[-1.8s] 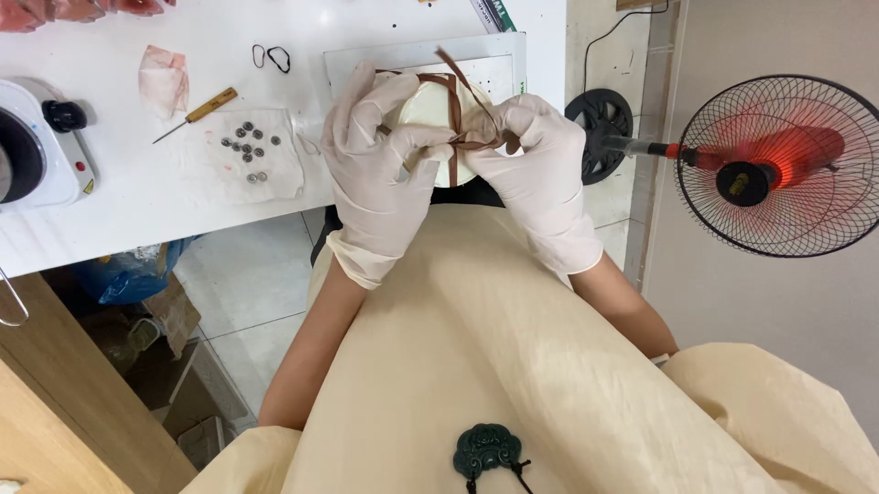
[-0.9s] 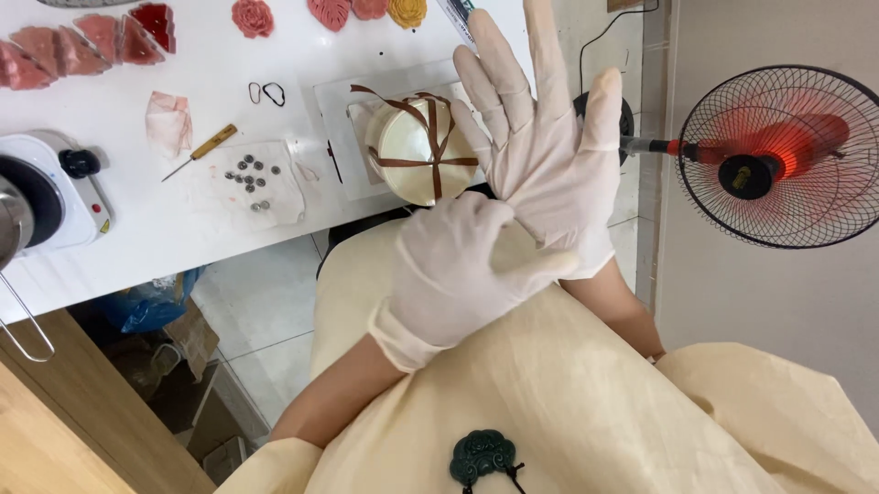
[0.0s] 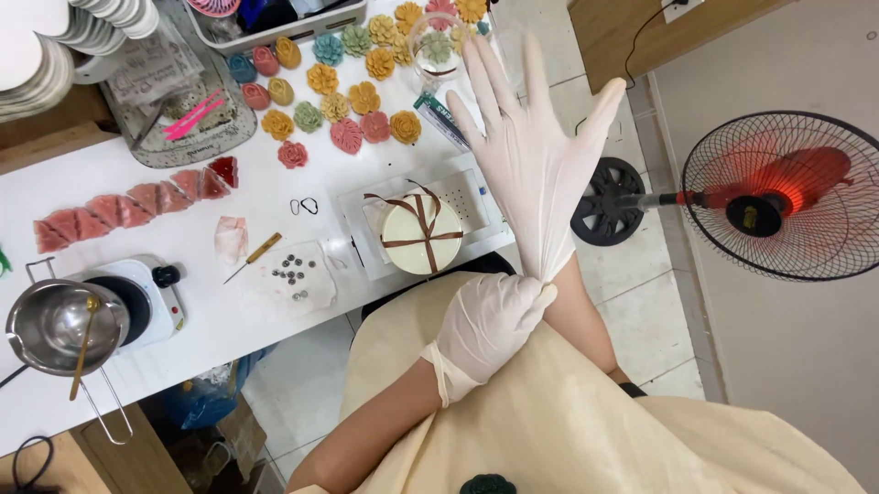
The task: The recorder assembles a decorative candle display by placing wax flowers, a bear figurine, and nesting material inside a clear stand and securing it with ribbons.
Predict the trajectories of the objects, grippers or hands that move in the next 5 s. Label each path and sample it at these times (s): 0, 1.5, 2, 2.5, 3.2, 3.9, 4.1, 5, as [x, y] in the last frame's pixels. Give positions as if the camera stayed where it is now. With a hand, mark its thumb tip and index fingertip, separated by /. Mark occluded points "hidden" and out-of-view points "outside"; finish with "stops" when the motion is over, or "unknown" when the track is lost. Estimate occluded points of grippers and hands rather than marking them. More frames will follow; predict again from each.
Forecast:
left hand: [544, 295]/[524, 301] [194, 279]/[203, 269] [181, 269]/[178, 255] [185, 263]/[183, 243] [448, 234]/[431, 214] [418, 293]/[427, 288] [429, 312]/[433, 303] [427, 240]/[422, 234]
right hand: [628, 70]/[525, 20] [474, 221]/[461, 221] [476, 220]/[465, 222] [479, 214]/[468, 217] [472, 217]/[468, 211] [438, 244]/[443, 227] [439, 243]/[440, 229] [442, 230]/[447, 221]

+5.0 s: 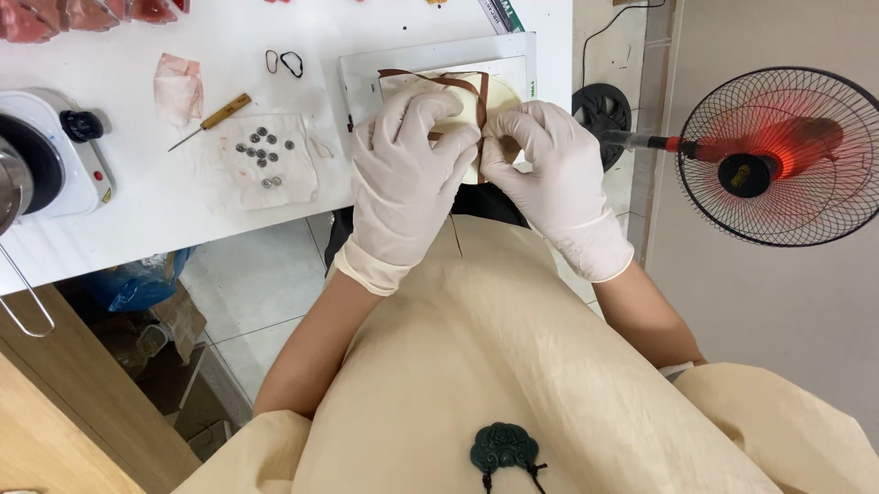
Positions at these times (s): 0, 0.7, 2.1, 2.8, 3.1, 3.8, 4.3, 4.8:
brown ribbon: [482, 134] [478, 130] [466, 139] [465, 139] [465, 142] [458, 140] [450, 141] [449, 137]
left hand: [471, 149]/[469, 140] [476, 144]/[466, 131] [471, 153]/[457, 137] [465, 156]/[457, 140] [464, 158]/[463, 140] [457, 154]/[456, 141] [452, 165]/[452, 142] [455, 149]/[442, 147]
right hand: [488, 140]/[501, 128] [493, 136]/[494, 118] [489, 144]/[482, 122] [490, 153]/[500, 137] [485, 149]/[498, 134] [478, 147]/[491, 140] [464, 153]/[480, 132] [466, 151]/[482, 132]

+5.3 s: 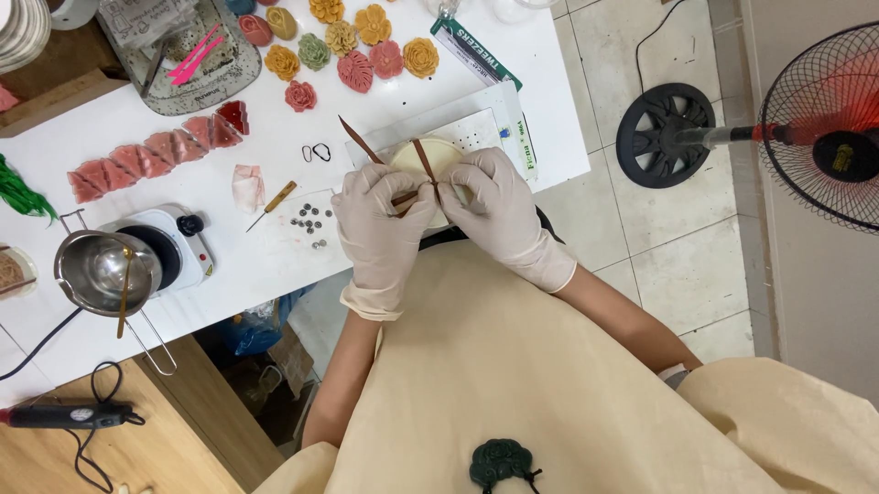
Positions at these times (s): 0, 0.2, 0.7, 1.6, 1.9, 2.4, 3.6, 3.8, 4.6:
right hand: [443, 191]/[453, 176] [452, 191]/[457, 173] [445, 191]/[455, 179] [454, 193]/[460, 174] [452, 192]/[457, 168] [443, 188]/[449, 165] [446, 190]/[450, 171] [464, 207]/[464, 192] [474, 147]/[456, 137]

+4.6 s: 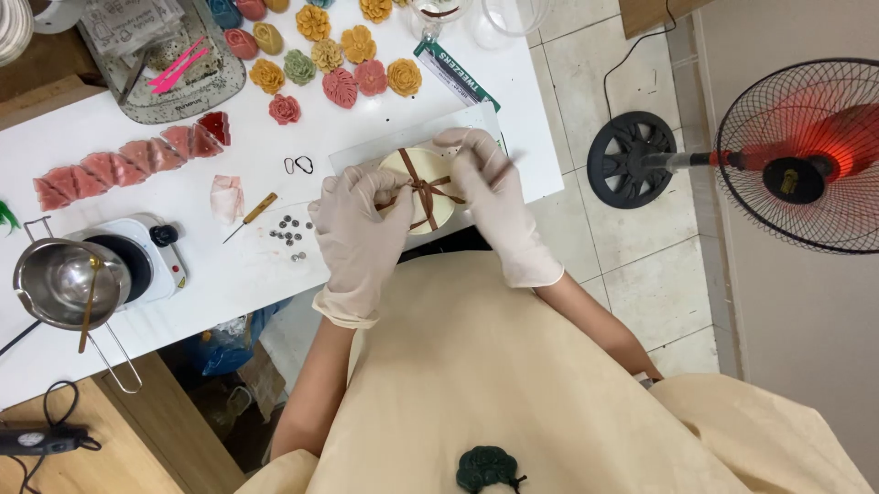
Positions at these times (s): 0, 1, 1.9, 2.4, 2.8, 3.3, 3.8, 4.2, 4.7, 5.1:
clear cylindrical display case with cream lid: [418, 189] [418, 189] [418, 189] [418, 189] [393, 219] [390, 250] [385, 241] [426, 254] [391, 209] [393, 216]
brown ribbon: [422, 187] [420, 187] [409, 191] [387, 198] [388, 211] [414, 190] [301, 177] [383, 164] [487, 160] [453, 162]
left hand: [410, 195]/[403, 188] [351, 203]/[332, 187] [444, 246]/[327, 193] [387, 271]/[324, 242] [433, 203]/[324, 197] [424, 230]/[373, 213] [417, 258]/[360, 224] [443, 266]/[369, 218] [425, 207]/[373, 183] [421, 205]/[367, 192]
right hand: [457, 159]/[440, 150] [465, 176]/[465, 166] [513, 140]/[512, 113] [449, 192]/[430, 149] [376, 164]/[374, 152] [447, 77]/[456, 72] [431, 227]/[378, 147] [477, 188]/[474, 181] [567, 103]/[562, 117] [500, 185]/[475, 127]

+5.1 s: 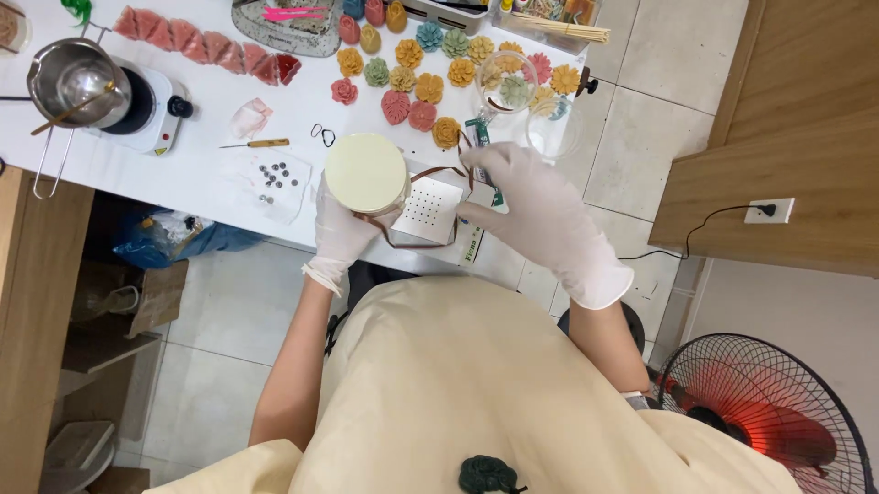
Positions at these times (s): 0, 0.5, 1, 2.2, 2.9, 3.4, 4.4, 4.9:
clear cylindrical display case with cream lid: [368, 177] [358, 175] [356, 173] [388, 183] [370, 171] [407, 172] stops
brown ribbon: [437, 172] [434, 174] [386, 236] [447, 226] [604, 180] [698, 129] outside outside
left hand: [399, 208]/[366, 169] [400, 205]/[361, 168] [397, 202]/[360, 169] [379, 241]/[352, 145] [397, 214]/[371, 162] [372, 241]/[312, 145] outside outside
right hand: [459, 211]/[467, 160] [405, 273]/[412, 240] [388, 259]/[397, 252] [484, 238]/[473, 222] [715, 193]/[748, 163] [864, 73]/[862, 77] [826, 100]/[849, 87] [591, 132]/[590, 127]

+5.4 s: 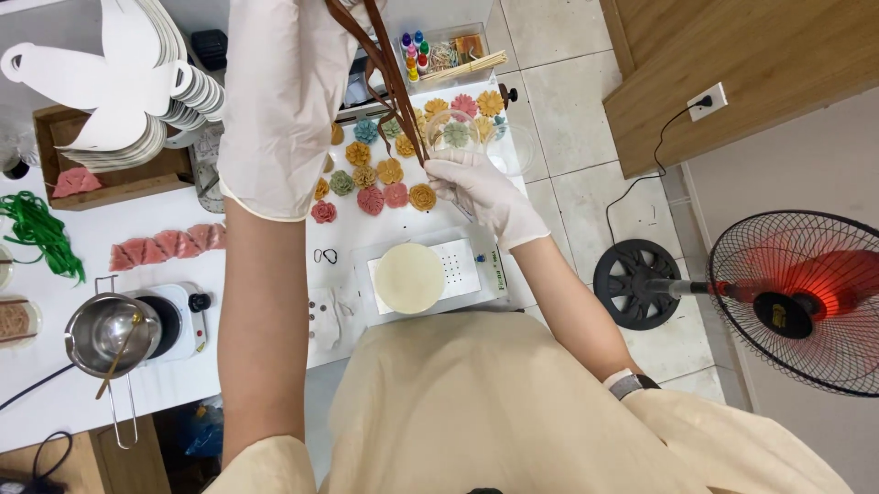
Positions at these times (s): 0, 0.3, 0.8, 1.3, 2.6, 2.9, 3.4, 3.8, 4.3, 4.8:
brown ribbon: [390, 75] [347, 75] [352, 102] [363, 137] [377, 121] [376, 117] [361, 126] [361, 164] [376, 151] [393, 151]
left hand: outside outside [286, 24]/[307, 42] [281, 130]/[297, 132] [356, 128]/[374, 152] [354, 129]/[368, 135] [307, 116]/[324, 131] [294, 98]/[314, 120] [350, 112]/[381, 109] [366, 118]/[389, 122]
right hand: [433, 165]/[430, 164] [448, 135]/[455, 93] [368, 134]/[361, 126] [410, 146]/[409, 137] [394, 104]/[381, 84] [398, 117]/[387, 99] [413, 129]/[405, 116] [381, 176]/[376, 153] [373, 174]/[377, 148] [402, 157]/[403, 150]

